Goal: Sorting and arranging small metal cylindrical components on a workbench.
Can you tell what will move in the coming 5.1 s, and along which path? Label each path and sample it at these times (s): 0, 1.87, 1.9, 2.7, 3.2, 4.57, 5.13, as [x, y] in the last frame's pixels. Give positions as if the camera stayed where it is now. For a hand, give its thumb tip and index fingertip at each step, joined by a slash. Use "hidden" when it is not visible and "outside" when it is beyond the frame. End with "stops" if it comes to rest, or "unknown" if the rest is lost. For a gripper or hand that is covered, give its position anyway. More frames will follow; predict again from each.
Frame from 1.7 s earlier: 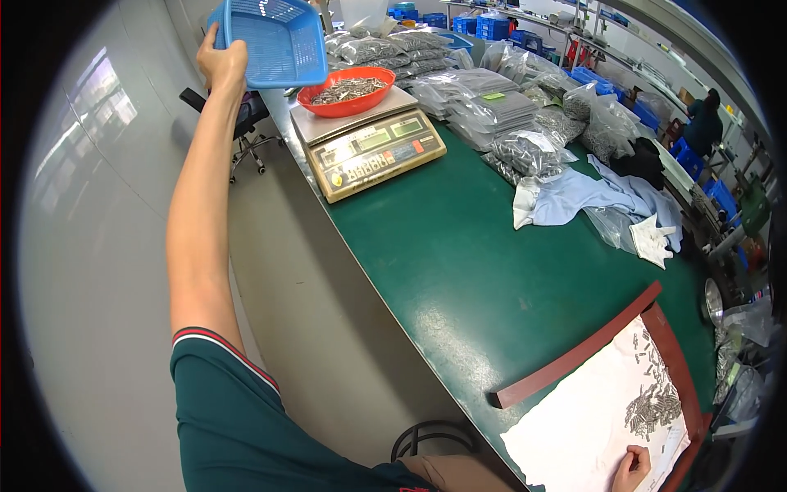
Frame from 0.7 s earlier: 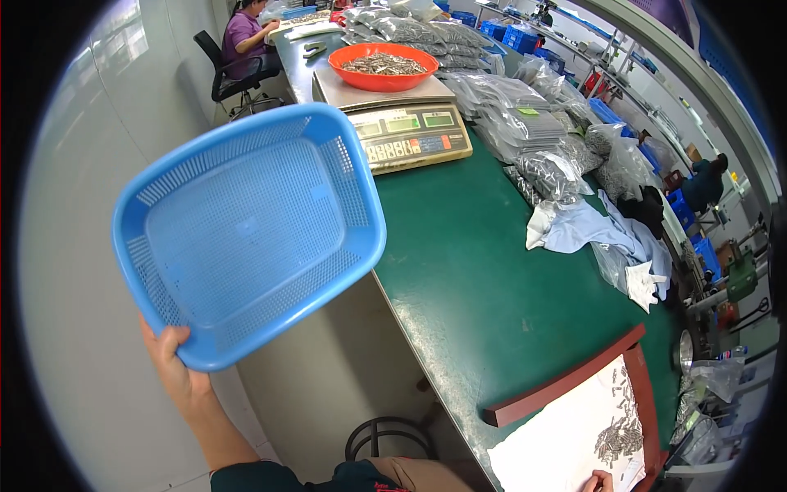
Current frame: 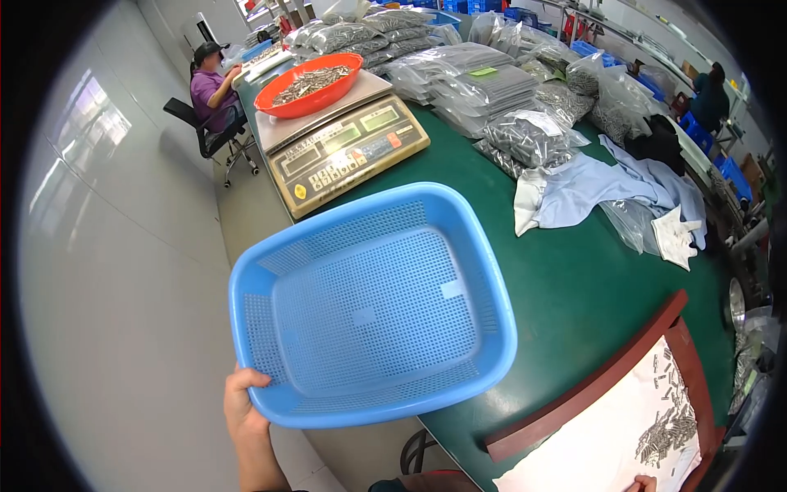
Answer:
blue plastic basket: [371, 307] [478, 319] stops
bunch of small metal cylinders: hidden [639, 442] [639, 442] [616, 473] stops
left hand: [256, 377]/[261, 348] [630, 442]/[632, 427] [630, 441]/[631, 426] [613, 467]/[627, 461] [604, 478]/[608, 476] [612, 463]/[615, 461] [613, 460]/[616, 458]
right hand: [634, 486]/[634, 479] [637, 446]/[642, 442] [636, 446]/[642, 443] [612, 484]/[618, 482] outside/[616, 491] [619, 484]/[623, 470] outside/[615, 489]

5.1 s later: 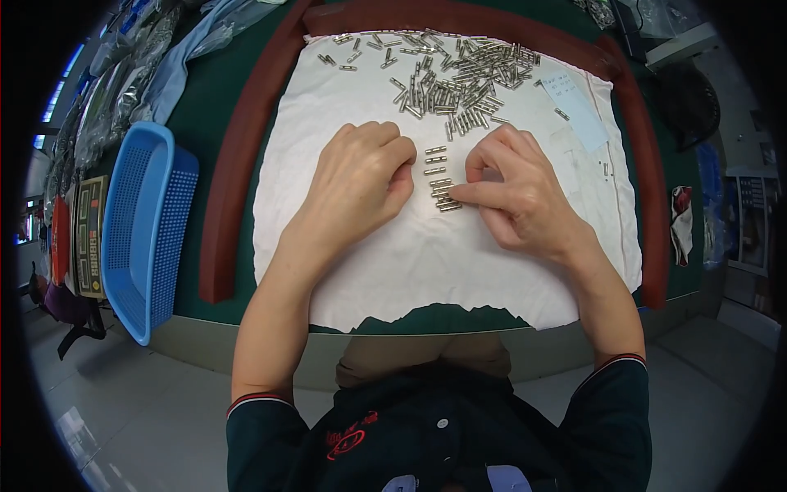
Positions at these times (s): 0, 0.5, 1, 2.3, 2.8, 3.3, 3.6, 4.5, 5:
bunch of small metal cylinders: [440, 180] [440, 181] [441, 182] [445, 191] [442, 191] [441, 191] [440, 191] [440, 190] [430, 204]
left hand: [397, 171]/[399, 165] [394, 165]/[395, 160] [394, 164]/[396, 159] [398, 166]/[400, 160] [399, 174]/[416, 156] [423, 214]/[424, 170] [430, 216]/[419, 176] [416, 203]/[423, 196] [407, 207]/[402, 197]
right hand: [482, 202]/[459, 196] [487, 216]/[460, 206] [486, 209]/[452, 194] [482, 178]/[456, 166] [500, 160]/[480, 153] [504, 145]/[486, 141] [500, 142]/[486, 139] [502, 147]/[487, 143] [502, 149]/[487, 147]

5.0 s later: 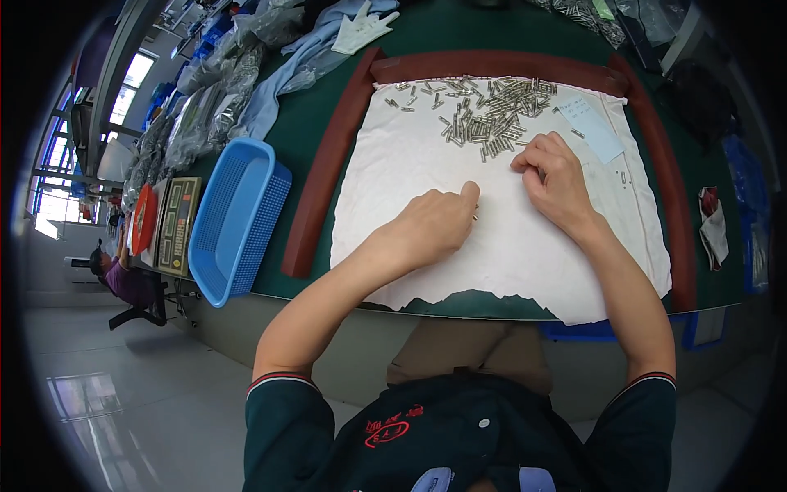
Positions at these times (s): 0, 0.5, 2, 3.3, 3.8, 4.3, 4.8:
blue plastic basket: [237, 220] [237, 220] [233, 213] [258, 207] stops
bunch of small metal cylinders: [471, 213] [214, 202] hidden hidden hidden hidden hidden
bunch of small metal cylinders: hidden hidden hidden [496, 143] [486, 172] [488, 185] [482, 190]
left hand: [453, 215]/[449, 207] [224, 203]/[220, 201] [238, 219]/[225, 205] [480, 157]/[487, 141] [481, 189]/[474, 165] [476, 195]/[475, 178] [449, 199]/[457, 184]
right hand: [529, 168]/[516, 167] [534, 170]/[522, 169] [536, 170]/[523, 170] [507, 146]/[510, 143] [504, 172]/[504, 168] [499, 171]/[498, 168] [506, 193]/[506, 187]

